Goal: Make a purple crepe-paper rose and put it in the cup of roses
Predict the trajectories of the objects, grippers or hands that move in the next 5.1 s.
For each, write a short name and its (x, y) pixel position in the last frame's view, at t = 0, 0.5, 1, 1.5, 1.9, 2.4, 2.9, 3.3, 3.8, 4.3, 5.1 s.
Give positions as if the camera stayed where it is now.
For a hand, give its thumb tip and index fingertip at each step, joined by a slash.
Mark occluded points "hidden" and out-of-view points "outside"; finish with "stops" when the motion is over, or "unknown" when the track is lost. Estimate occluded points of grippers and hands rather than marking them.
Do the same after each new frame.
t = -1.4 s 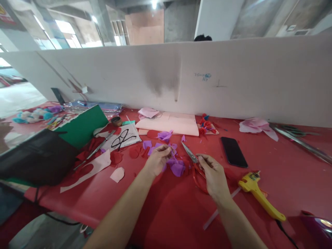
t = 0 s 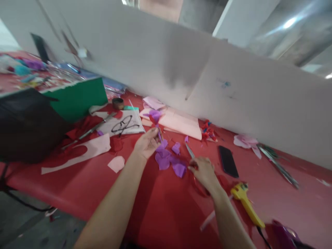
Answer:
purple crepe-paper rose: (155, 116) (165, 122) (172, 128) (187, 140) (182, 137) (190, 144) (203, 141) (201, 144) (202, 143) stops
small red crepe-paper piece: hidden (194, 155) (196, 154) (201, 157) (201, 157) (207, 157) (214, 157) (212, 157) (201, 153) stops
left hand: (157, 129)/(156, 129) (167, 136)/(164, 135) (173, 142)/(170, 140) (183, 154)/(182, 151) (177, 150)/(177, 147) (187, 159)/(185, 156) (207, 157)/(197, 154) (202, 159)/(195, 156) (200, 158)/(193, 151) (200, 156)/(194, 153) (199, 155)/(196, 152)
right hand: (191, 165)/(191, 165) (192, 156)/(192, 154) (199, 156)/(199, 155) (205, 157)/(204, 157) (198, 158)/(198, 156) (202, 155)/(199, 158) (213, 155)/(213, 154) (214, 156)/(214, 155) (207, 157)/(206, 155) (207, 157)/(206, 156) (204, 156)/(200, 154)

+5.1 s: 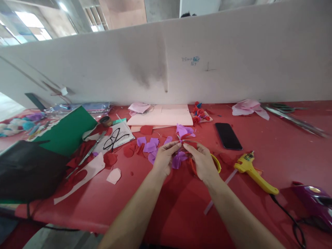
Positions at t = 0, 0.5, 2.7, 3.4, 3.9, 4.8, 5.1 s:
yellow hot glue gun: (252, 171) (252, 171) (219, 162) (204, 160) (204, 160) (228, 163) (252, 167)
right hand: (184, 145)/(184, 143) (185, 145)/(187, 142) (212, 166)/(213, 168) (198, 162)/(200, 166) (197, 163)/(200, 165) (220, 167)/(225, 165) (249, 174)/(255, 173)

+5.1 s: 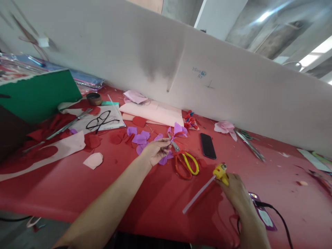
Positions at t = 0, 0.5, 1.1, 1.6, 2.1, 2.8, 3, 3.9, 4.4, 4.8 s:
purple crepe-paper rose: (179, 130) (185, 136) (187, 139) (186, 137) (186, 136) (193, 142) (193, 142) (194, 141) (192, 141) (190, 140)
small red crepe-paper piece: hidden (183, 143) (180, 148) (174, 145) (179, 150) (181, 154) (182, 153) (184, 150) (185, 148) (182, 150)
left hand: (170, 144)/(170, 140) (174, 148)/(175, 144) (178, 148)/(177, 145) (177, 147)/(175, 145) (175, 149)/(177, 145) (182, 151)/(181, 149) (183, 153)/(183, 149) (181, 149)/(181, 149) (178, 152)/(183, 149) (182, 151)/(182, 147)
right hand: (218, 179)/(222, 179) (180, 146)/(178, 143) (182, 149)/(181, 147) (182, 150)/(176, 142) (187, 149)/(187, 150) (184, 149)/(184, 148) stops

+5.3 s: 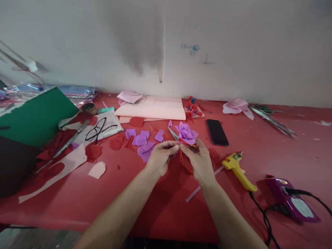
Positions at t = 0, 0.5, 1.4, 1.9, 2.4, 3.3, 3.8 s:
purple crepe-paper rose: (186, 133) (179, 130) (184, 133) (180, 131) (179, 132) (179, 130) (176, 127)
right hand: (181, 145)/(186, 139) (182, 145)/(183, 144) (184, 144)/(183, 143) (184, 145)/(184, 145) (181, 146)/(182, 144) (187, 143)/(187, 143) (238, 172)/(244, 162)

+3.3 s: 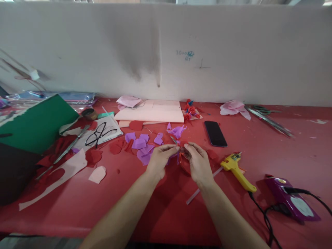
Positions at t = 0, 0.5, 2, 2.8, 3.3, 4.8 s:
purple crepe-paper rose: (177, 132) (174, 129) (184, 135) (184, 135) (178, 128) (186, 134)
yellow hot glue gun: (236, 169) (232, 165) (208, 164) (213, 164) (228, 160) (228, 165)
right hand: (185, 145)/(185, 145) (237, 173)/(243, 163) (203, 172)/(201, 173) (207, 172)/(206, 175) (226, 164)/(229, 165) (184, 147)/(183, 147)

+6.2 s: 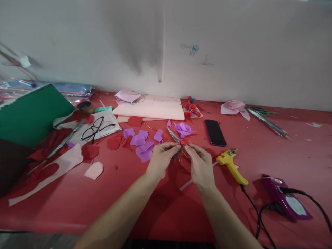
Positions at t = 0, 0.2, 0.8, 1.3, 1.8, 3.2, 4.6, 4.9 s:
purple crepe-paper rose: (184, 130) (185, 131) (188, 133) (191, 136) (184, 132) (175, 129) (182, 132) (183, 132)
yellow hot glue gun: (230, 165) (230, 165) (230, 165) (230, 165) (230, 165) (228, 161) (204, 160) (204, 158)
small red crepe-paper piece: (183, 143) (183, 144) (183, 141) (182, 146) (183, 143) (176, 138) (180, 139) (181, 139)
left hand: (184, 146)/(184, 146) (184, 146)/(184, 146) (181, 147)/(183, 147) (181, 151)/(187, 145) (182, 145)/(182, 144) (175, 144)/(175, 143) (178, 147)/(175, 147) (178, 148)/(176, 148)
right hand: (187, 146)/(186, 145) (187, 143)/(186, 145) (184, 146)/(182, 144) (185, 146)/(184, 145) (186, 146)/(184, 143) (232, 172)/(234, 160) (198, 168)/(196, 169) (199, 166)/(195, 169)

